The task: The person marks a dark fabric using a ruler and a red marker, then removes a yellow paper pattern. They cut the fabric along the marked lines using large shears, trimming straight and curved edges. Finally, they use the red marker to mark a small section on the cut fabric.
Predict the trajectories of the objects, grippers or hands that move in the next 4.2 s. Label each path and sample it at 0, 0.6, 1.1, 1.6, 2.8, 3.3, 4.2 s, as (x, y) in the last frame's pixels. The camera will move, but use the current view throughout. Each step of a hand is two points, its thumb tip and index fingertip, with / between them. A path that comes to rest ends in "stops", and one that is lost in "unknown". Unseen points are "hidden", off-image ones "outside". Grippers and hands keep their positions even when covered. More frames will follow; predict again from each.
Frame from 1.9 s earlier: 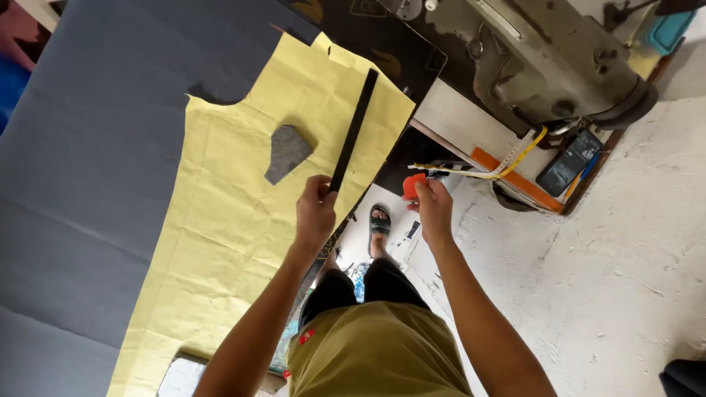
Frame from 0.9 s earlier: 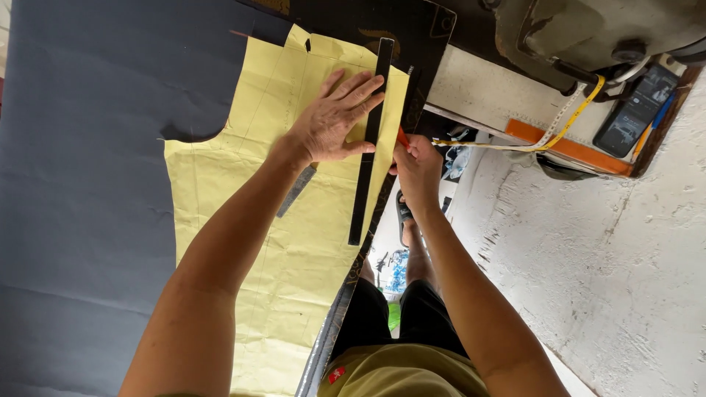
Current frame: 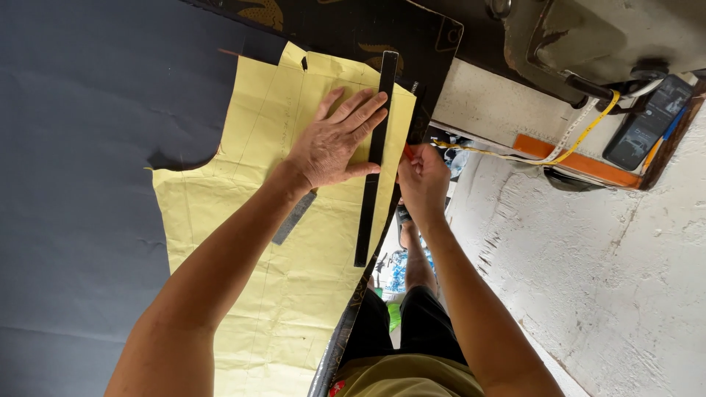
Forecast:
black ruler: (375, 159) (374, 159) (375, 160) (362, 211) (332, 287) (330, 291) (304, 367)
red tailor's chalk marker: (409, 152) (415, 88) (405, 162) (402, 187) (373, 253) (354, 289) (345, 325)
left hand: (381, 171)/(388, 109) (378, 168)/(388, 105) (380, 172)/(391, 111) (363, 216)/(383, 166) (330, 289)/(354, 252) (333, 292)/(354, 253) (306, 364)/(322, 330)
right hand: (400, 153)/(401, 156) (411, 92)/(409, 101) (398, 171)/(395, 173) (397, 195)/(390, 191) (368, 257)/(367, 251) (350, 291)/(349, 290) (343, 330)/(346, 316)

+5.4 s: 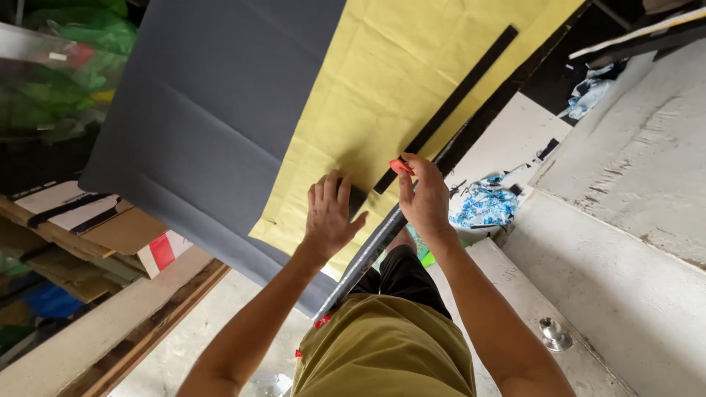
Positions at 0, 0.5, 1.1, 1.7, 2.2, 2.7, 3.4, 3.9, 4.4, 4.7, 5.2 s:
black ruler: (446, 110) (446, 110) (450, 107) (451, 107) (452, 107) (420, 140) (383, 192) (373, 206) (343, 245) stops
red tailor's chalk marker: (400, 167) (404, 163) (487, 112) (482, 107) (461, 128) (427, 170) (404, 194) (378, 228) (380, 227) (378, 229) (346, 262)
square stone weight: (344, 202) (330, 192) (326, 197) stops
left hand: (366, 216)/(352, 175) (351, 200)/(337, 168) (425, 136)/(461, 104) (420, 140)/(461, 101) (416, 151)/(463, 102) (389, 178)/(440, 135) (355, 221)/(398, 185) (348, 237)/(384, 200) (318, 271)/(352, 239) stops
right hand: (398, 168)/(404, 156) (400, 165)/(405, 155) (492, 113)/(489, 118) (481, 105)/(481, 107) (461, 128)/(457, 133) (427, 170)/(428, 170) (405, 197)/(405, 195) (379, 228)/(381, 227) (377, 227)/(380, 224) (377, 228)/(379, 226) (347, 263)/(349, 265)

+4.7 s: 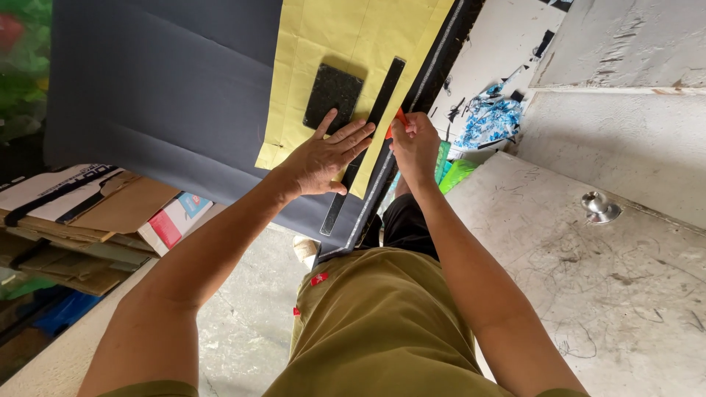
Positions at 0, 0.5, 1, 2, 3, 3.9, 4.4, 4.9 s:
black ruler: (363, 147) (364, 146) (362, 147) (357, 150) (362, 157) (292, 186) (293, 183) (292, 180)
red tailor's chalk marker: (397, 122) (367, 176) (372, 174) (362, 194) (431, 135) (350, 181) (355, 190) (317, 175)
left hand: (342, 191)/(371, 139) (342, 192)/(372, 139) (342, 193)/(371, 140) (344, 199)/(365, 146) (357, 188)/(348, 181) (326, 199)/(276, 183) (327, 197)/(273, 179) (325, 197)/(271, 179)
right hand: (396, 120)/(398, 120) (370, 176)/(372, 179) (371, 172)/(374, 172) (363, 191)/(365, 191) (433, 132)/(435, 136) (352, 186)/(353, 179) (358, 196)/(360, 190) (320, 182)/(324, 180)

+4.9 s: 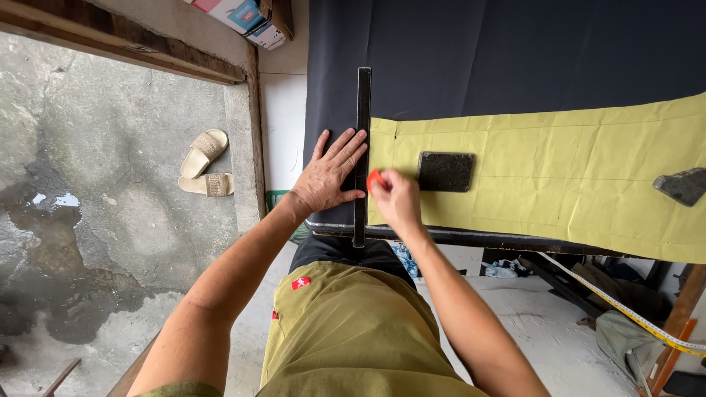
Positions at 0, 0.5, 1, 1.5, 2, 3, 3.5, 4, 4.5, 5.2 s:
black ruler: (362, 158) (361, 159) (349, 163) (300, 109) (678, 227) (700, 218) (700, 218) (700, 218) outside outside
red tailor's chalk marker: (375, 181) (376, 161) (436, 266) (547, 323) (684, 269) (705, 277) outside outside outside hidden
yellow paper trouser pattern: (574, 174) (574, 174) (574, 174) (574, 174) (574, 174) (634, 177) (668, 189) (664, 193) stops
dark gray fabric: (518, 55) (518, 55) (518, 55) (518, 55) (518, 55) (518, 55) (518, 55) outside outside outside
left hand: (364, 198)/(367, 143) (362, 198)/(367, 144) (362, 192)/(340, 143) (315, 122)/(317, 117) (677, 234)/(676, 231) outside/(703, 244) outside outside (704, 232)/outside (702, 227)/outside
right hand: (369, 185)/(372, 188) (370, 161)/(373, 167) (440, 269)/(437, 266) (554, 326)/(541, 319) (697, 270)/(683, 262) (705, 276)/outside outside outside outside outside

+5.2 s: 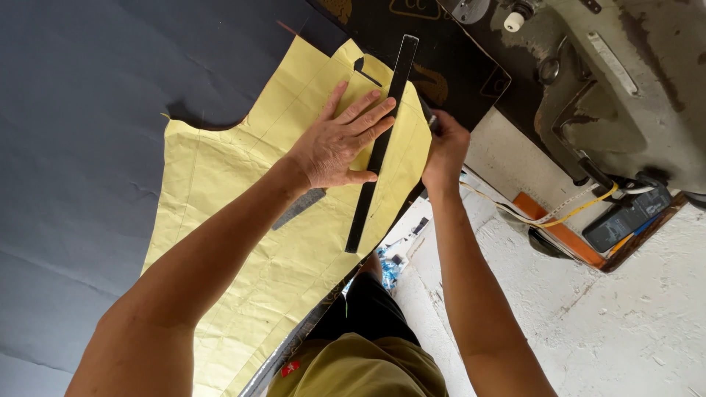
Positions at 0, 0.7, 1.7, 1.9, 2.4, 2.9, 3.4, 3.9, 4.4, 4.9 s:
black ruler: (381, 143) (381, 143) (380, 142) (396, 61) (396, 61) (396, 61) (396, 61) (396, 61) (370, 142) (381, 138)
red tailor's chalk marker: hidden hidden (395, 213) (414, 189) (367, 239) (437, 232) (430, 175) (426, 167) hidden hidden
yellow paper trouser pattern: (254, 265) (254, 265) (254, 265) (254, 265) (228, 244) (231, 246) (234, 248) (237, 250) (243, 260) (243, 260)
dark gray fabric: (88, 193) (98, 219) (99, 229) (99, 229) (96, 183) (96, 181) (92, 186) (69, 208) (84, 195) (90, 190)
left hand: (372, 177)/(396, 116) (377, 187)/(397, 117) (379, 193)/(395, 118) (378, 139)/(384, 88) (424, 155)/(417, 148) (425, 149)/(417, 155) (420, 148)/(414, 154) (329, 146)/(337, 131) (362, 170)/(385, 126) (373, 171)/(394, 111)
right hand: (414, 115)/(413, 115) (412, 162)/(426, 179) (396, 214)/(396, 224) (414, 183)/(407, 183) (361, 240)/(362, 230) (441, 228)/(436, 222) (433, 176)/(431, 173) (415, 172)/(409, 168) (412, 172)/(407, 164) (410, 164)/(425, 179)

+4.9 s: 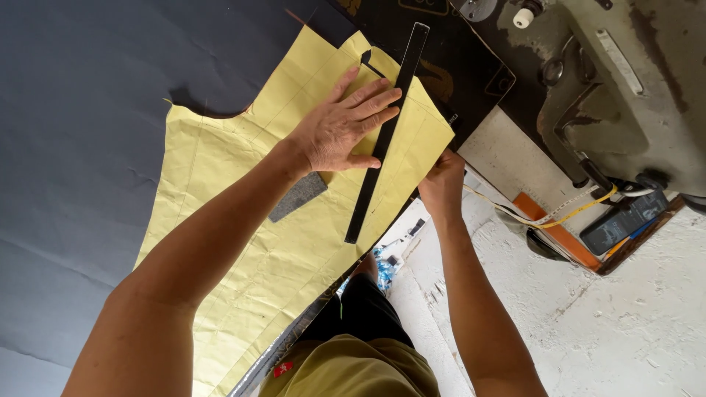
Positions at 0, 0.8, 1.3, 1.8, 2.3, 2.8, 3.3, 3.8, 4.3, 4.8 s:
black ruler: (386, 133) (385, 134) (385, 131) (380, 158) (379, 156) (357, 148) (350, 152) stops
red tailor's chalk marker: hidden hidden hidden (417, 181) (395, 215) (440, 222) (430, 213) (394, 197) (387, 201) (440, 255)
yellow paper trouser pattern: (248, 248) (248, 248) (248, 248) (248, 248) (248, 248) (248, 248) (226, 266) (236, 270) (236, 265) (227, 262)
dark gray fabric: (88, 176) (86, 177) (80, 187) (68, 195) stops
left hand: (378, 166)/(401, 106) (376, 164)/(400, 106) (382, 170)/(401, 105) (376, 191)/(392, 137) (376, 191)/(391, 136) (350, 181)/(372, 138) (387, 224)/(376, 211) (376, 211)/(373, 215) (369, 207)/(365, 207) (382, 215)/(371, 212)
right hand: (414, 160)/(429, 175) (415, 126)/(412, 136) (408, 183)/(409, 197) (409, 180)/(404, 191) (391, 202)/(388, 212) (440, 218)/(439, 220) (429, 219)/(427, 205) (396, 201)/(399, 194) (383, 204)/(391, 204) (439, 260)/(423, 249)

